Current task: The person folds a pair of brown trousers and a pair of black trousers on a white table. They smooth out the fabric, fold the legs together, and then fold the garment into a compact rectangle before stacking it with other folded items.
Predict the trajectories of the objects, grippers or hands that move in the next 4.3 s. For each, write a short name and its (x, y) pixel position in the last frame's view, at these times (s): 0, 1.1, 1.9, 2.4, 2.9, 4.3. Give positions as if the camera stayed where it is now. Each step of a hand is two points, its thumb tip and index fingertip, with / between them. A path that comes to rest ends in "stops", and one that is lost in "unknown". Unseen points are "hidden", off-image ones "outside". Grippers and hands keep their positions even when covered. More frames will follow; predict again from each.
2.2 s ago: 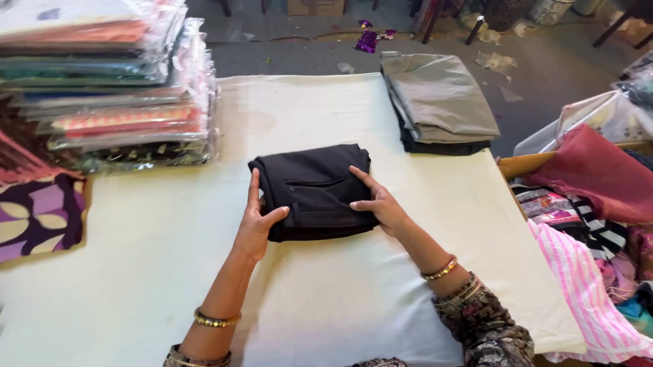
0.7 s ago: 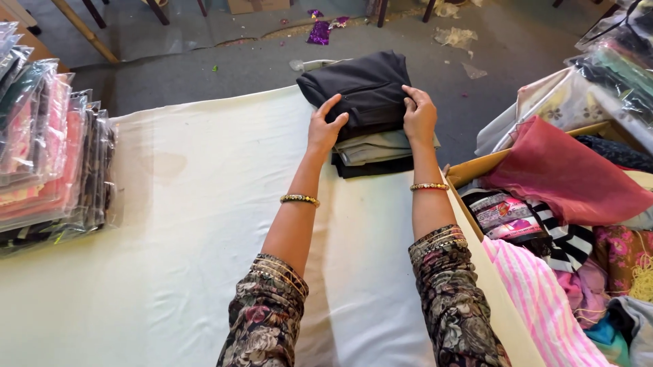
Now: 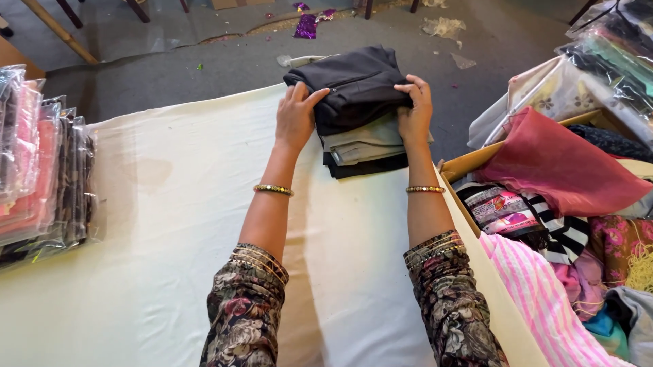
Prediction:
folded black trousers: (352, 88) (361, 126) (441, 148) (347, 90) (362, 82) (347, 75)
left hand: (309, 109)/(327, 89) (327, 139)/(310, 97) (394, 203)/(421, 202) (332, 108)/(319, 85) (335, 108)/(327, 79) (335, 95)/(323, 73)
right hand: (403, 106)/(397, 87) (399, 148)/(408, 107) (418, 131)/(430, 100) (374, 97)/(390, 73) (409, 94)/(436, 81) (375, 90)/(396, 73)

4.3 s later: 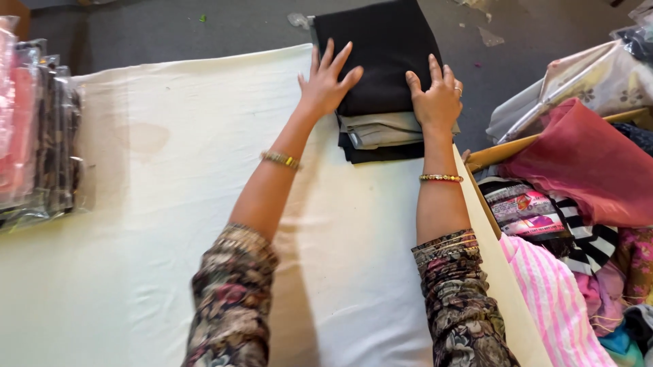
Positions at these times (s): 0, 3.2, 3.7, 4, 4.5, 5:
folded black trousers: (377, 56) (394, 68) stops
brown trousers: hidden hidden hidden hidden outside (138, 355)

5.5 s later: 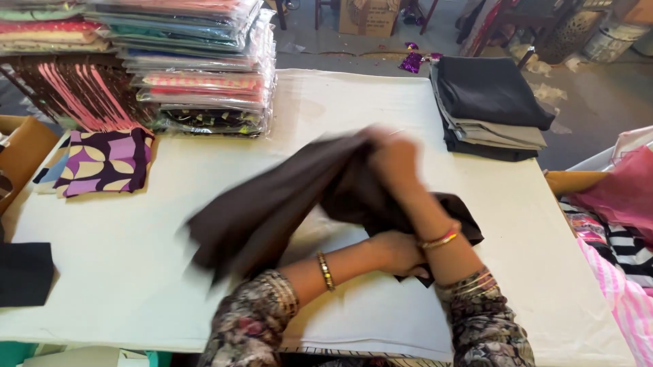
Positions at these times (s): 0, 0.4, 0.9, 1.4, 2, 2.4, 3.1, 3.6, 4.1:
brown trousers: (332, 183) (401, 151) (402, 151) (425, 148) (401, 165) (380, 162) (405, 160) stops
left hand: (422, 279)/(438, 262) (334, 160)/(329, 149) (322, 165)/(308, 154) (347, 121)/(350, 113) (317, 103)/(298, 75) (291, 158)/(284, 142) (311, 192)/(306, 179) (304, 180)/(297, 170) (299, 176)/(289, 156)
right hand: (379, 150)/(366, 140) (421, 180)/(417, 173) (396, 212)/(389, 182) (453, 160)/(462, 130) (427, 172)/(422, 137) (377, 148)/(368, 131) (311, 147)/(316, 128) (315, 160)/(320, 153) (308, 177)/(309, 166)

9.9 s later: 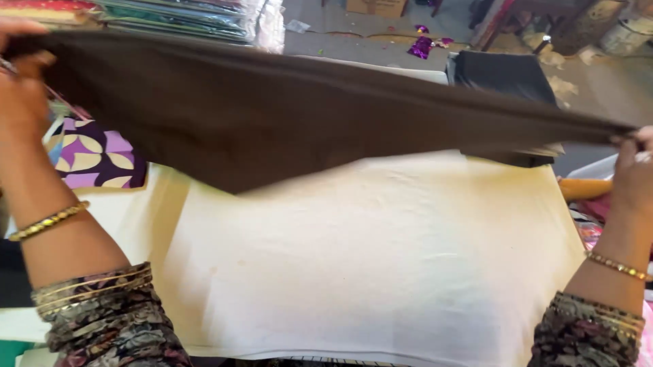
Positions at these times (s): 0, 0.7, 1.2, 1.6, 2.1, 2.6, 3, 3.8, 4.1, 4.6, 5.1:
brown trousers: (296, 112) (332, 203) (323, 211) (341, 209) (345, 213) (340, 223) (338, 217) (345, 217) (323, 212) (334, 202) (336, 198)
right hand: (627, 157)/(627, 158) (579, 224)/(584, 224) (580, 235)/(571, 234) (447, 199)/(442, 180) (513, 182)/(521, 165) (542, 191)/(561, 175) (533, 189)/(550, 183) (531, 191)/(555, 194) (533, 199)/(557, 202) (538, 192)/(551, 192) (539, 192)/(550, 194)

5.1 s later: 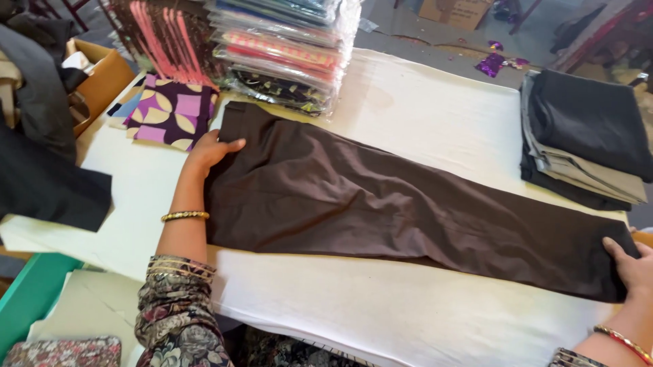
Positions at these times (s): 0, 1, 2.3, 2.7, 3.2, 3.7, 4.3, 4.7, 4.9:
brown trousers: (383, 204) (375, 206) (373, 215) (375, 215) (375, 215) (375, 215) (375, 215) (371, 214) (367, 219)
left hand: (241, 144)/(225, 134) (193, 197)/(183, 166) (179, 189)/(172, 188) (257, 191)/(253, 173) (307, 215)/(308, 176) (369, 188)/(375, 166) (323, 140)/(322, 144) (322, 147)/(326, 133) (382, 203)/(389, 172)
right hand: (606, 241)/(619, 246) (608, 263)/(615, 247) (620, 272)/(639, 272) (546, 242)/(573, 220) (553, 236)/(574, 215) (465, 233)/(473, 200) (543, 229)/(563, 208) (579, 239)/(614, 226) (589, 253)/(628, 244)

